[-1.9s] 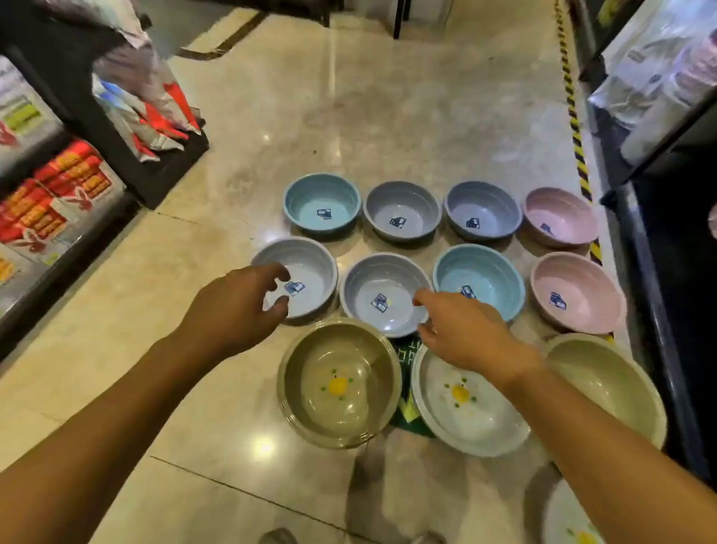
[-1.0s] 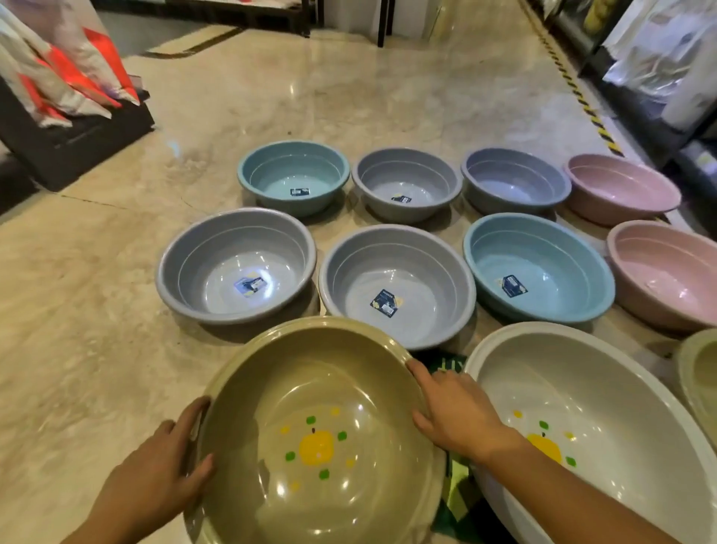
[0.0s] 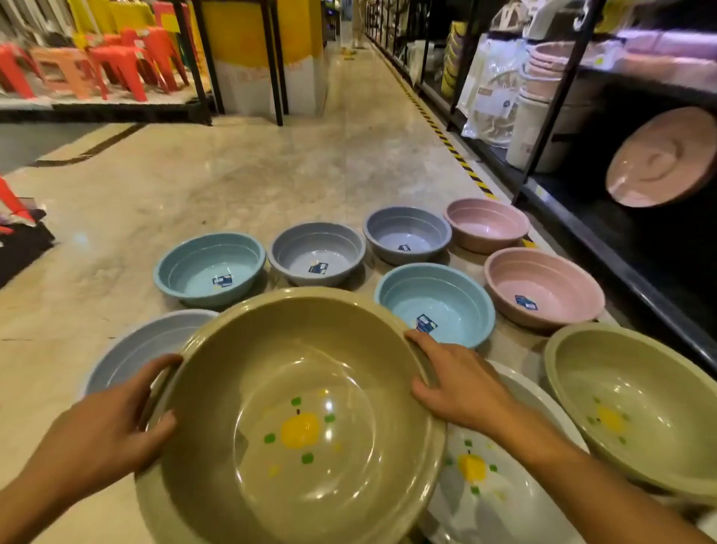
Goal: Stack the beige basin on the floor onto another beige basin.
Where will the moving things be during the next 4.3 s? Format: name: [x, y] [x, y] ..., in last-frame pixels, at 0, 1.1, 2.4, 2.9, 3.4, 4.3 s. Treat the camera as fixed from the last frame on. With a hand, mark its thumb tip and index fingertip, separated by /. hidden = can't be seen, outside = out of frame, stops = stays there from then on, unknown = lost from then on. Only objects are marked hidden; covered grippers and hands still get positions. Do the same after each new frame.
beige basin with fruit print: hidden [518, 494] [482, 532] [479, 537] [475, 510] [475, 510]
white basin with fruit print: [708, 525] [708, 525] [708, 525] [708, 525] [708, 525] outside

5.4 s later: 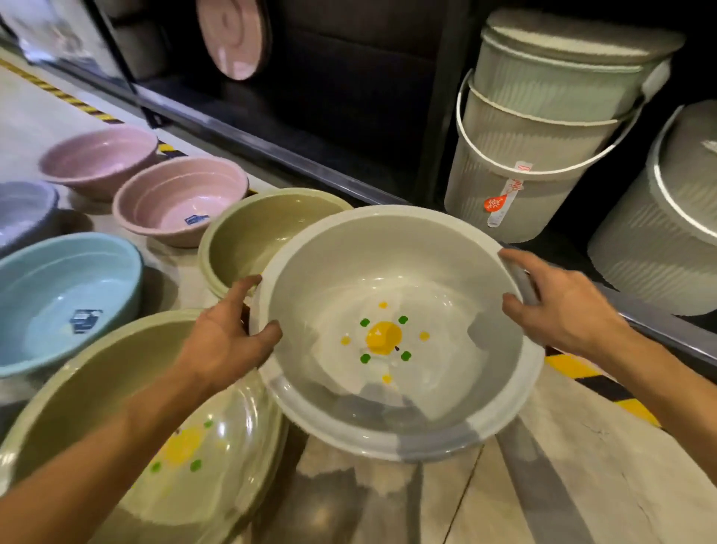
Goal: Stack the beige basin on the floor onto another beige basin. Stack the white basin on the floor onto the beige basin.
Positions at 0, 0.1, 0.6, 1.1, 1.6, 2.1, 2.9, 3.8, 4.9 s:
white basin with fruit print: [397, 332] [364, 340] [91, 428] [74, 464] [97, 474] [95, 486] [63, 246] stops
beige basin with fruit print: [263, 236] [263, 236] [263, 236] [263, 236] [263, 236] [263, 236] [263, 236] [249, 247] [204, 221]
left hand: [280, 324]/[265, 276] [230, 341]/[212, 289] outside outside outside outside unknown
right hand: [501, 297]/[503, 250] [466, 296]/[466, 244] [225, 320]/[217, 259] [181, 354]/[170, 306] [200, 367]/[188, 326] [196, 380]/[195, 332] outside [295, 185]/[295, 180] [264, 160]/[252, 129]

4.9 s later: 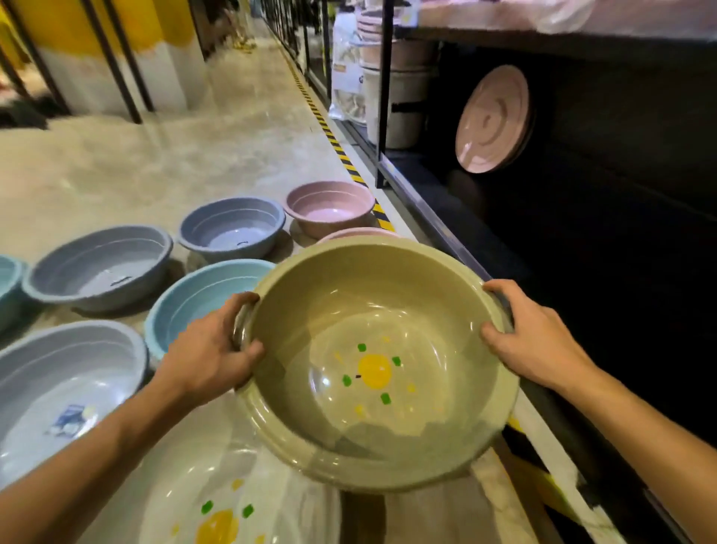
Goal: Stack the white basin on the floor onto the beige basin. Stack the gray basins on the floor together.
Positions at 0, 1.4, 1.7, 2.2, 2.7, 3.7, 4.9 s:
beige basin with fruit print: [376, 361] [149, 530] outside [161, 523] [165, 529] [157, 432] [157, 432]
left hand: [264, 343]/[262, 296] outside outside outside outside outside unknown
right hand: [478, 325]/[482, 284] [256, 456]/[250, 395] [261, 488]/[259, 420] [261, 472]/[260, 409] [265, 473]/[263, 415] outside/[36, 262] unknown

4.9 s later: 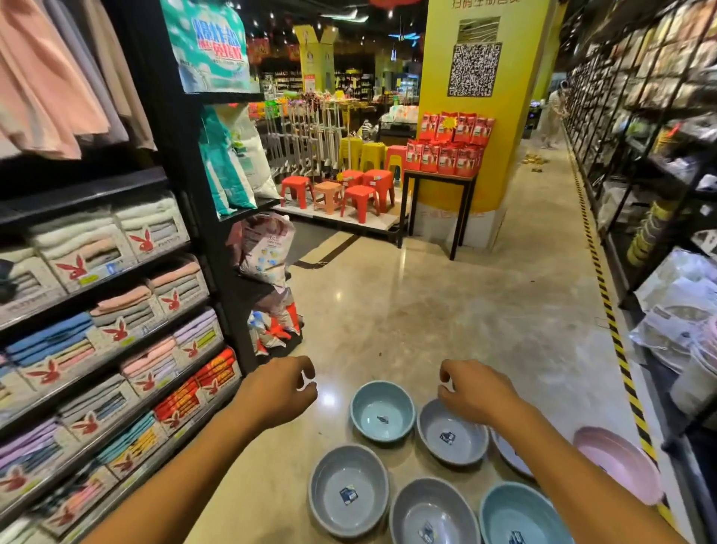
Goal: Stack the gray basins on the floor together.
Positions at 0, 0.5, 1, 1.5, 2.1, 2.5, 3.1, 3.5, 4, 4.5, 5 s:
gray plastic basin: [348, 490] [348, 490] [348, 490] [348, 490] [348, 490] [348, 490] [338, 486] [335, 480] [352, 452] [411, 491] [423, 527]
left hand: [319, 380]/[317, 374] [292, 316]/[294, 312] [254, 274]/[260, 273] [321, 276]/[328, 274] [341, 317]/[347, 312] [331, 386]/[333, 379] [314, 461]/[317, 444] [309, 467]/[312, 453] [327, 427]/[331, 414] [389, 453]/[399, 441] [403, 481]/[410, 467]
right hand: [436, 382]/[442, 374] [380, 315]/[388, 312] [338, 289]/[350, 288] [388, 308]/[398, 311] [393, 351]/[401, 348] [380, 411]/[385, 406] [369, 475]/[371, 455] [369, 472]/[371, 450] [392, 452]/[393, 430] [452, 502]/[458, 478] [459, 537]/[471, 517]

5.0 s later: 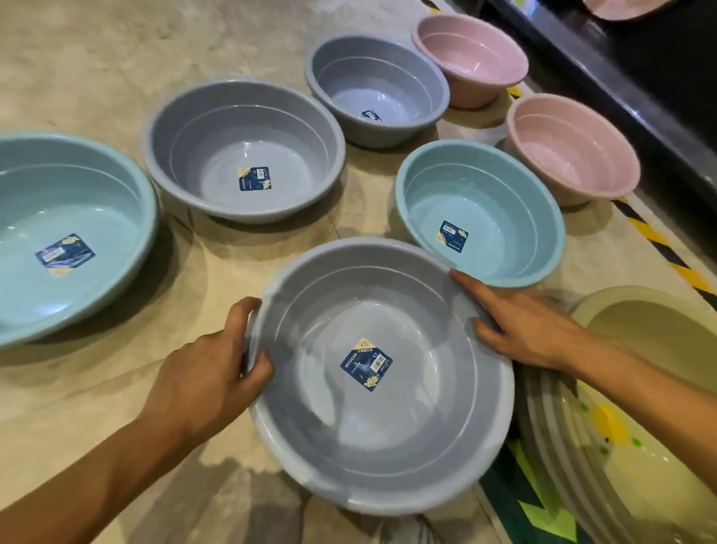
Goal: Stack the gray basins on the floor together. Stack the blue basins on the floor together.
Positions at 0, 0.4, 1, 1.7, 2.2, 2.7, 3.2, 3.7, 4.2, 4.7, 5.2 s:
gray plastic basin: [380, 375] [372, 372] [305, 300] [305, 300] [305, 300] [305, 300] [305, 300] [305, 300] hidden hidden hidden
light blue plastic basin: [65, 236] [65, 236] [65, 236] [65, 236] [34, 252] outside [103, 197] [341, 323] [369, 386] [366, 376] [375, 377]
left hand: [277, 347]/[265, 297] [267, 350]/[255, 304] [108, 282]/[96, 256] outside outside outside outside [186, 328]/[201, 216] [255, 390]/[266, 297] [259, 379]/[266, 294] [262, 360]/[258, 281]
right hand: [470, 321]/[455, 265] [455, 333]/[446, 275] [339, 243]/[336, 207] [89, 181]/[101, 153] [113, 221]/[112, 180] [76, 201]/[81, 143] [251, 187]/[265, 97] [467, 365]/[510, 265] [467, 424]/[502, 346] [452, 421]/[495, 354] [462, 411]/[508, 359]

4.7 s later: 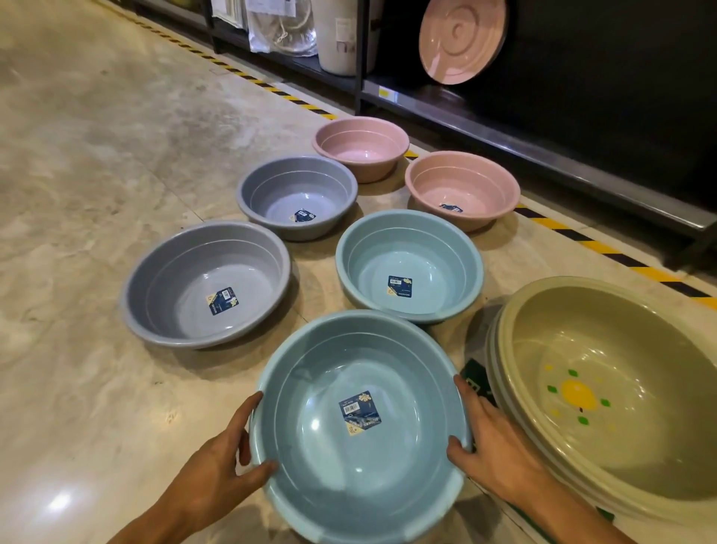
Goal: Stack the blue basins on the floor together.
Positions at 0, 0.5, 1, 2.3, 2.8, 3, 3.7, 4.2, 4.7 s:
light blue plastic basin: [360, 426] [363, 424] [267, 326] [267, 326] [267, 326] [267, 326] [267, 326] hidden hidden
gray plastic basin: [205, 284] [205, 284] [205, 284] [214, 287] [199, 261] [196, 285] [337, 356] [353, 427] [352, 427]
left hand: [278, 463]/[262, 390] [275, 446]/[253, 382] [194, 338]/[167, 292] [136, 302]/[118, 279] [112, 282]/[88, 252] [95, 313]/[70, 276] [240, 383]/[234, 321] [258, 444]/[257, 363] [265, 445]/[258, 371]
right hand: [444, 436]/[458, 368] [447, 425]/[467, 369] [381, 306]/[387, 263] [271, 276]/[278, 241] [268, 248]/[266, 204] [279, 267]/[270, 221] [436, 368]/[444, 293] [450, 460]/[467, 374] [437, 454]/[459, 379]

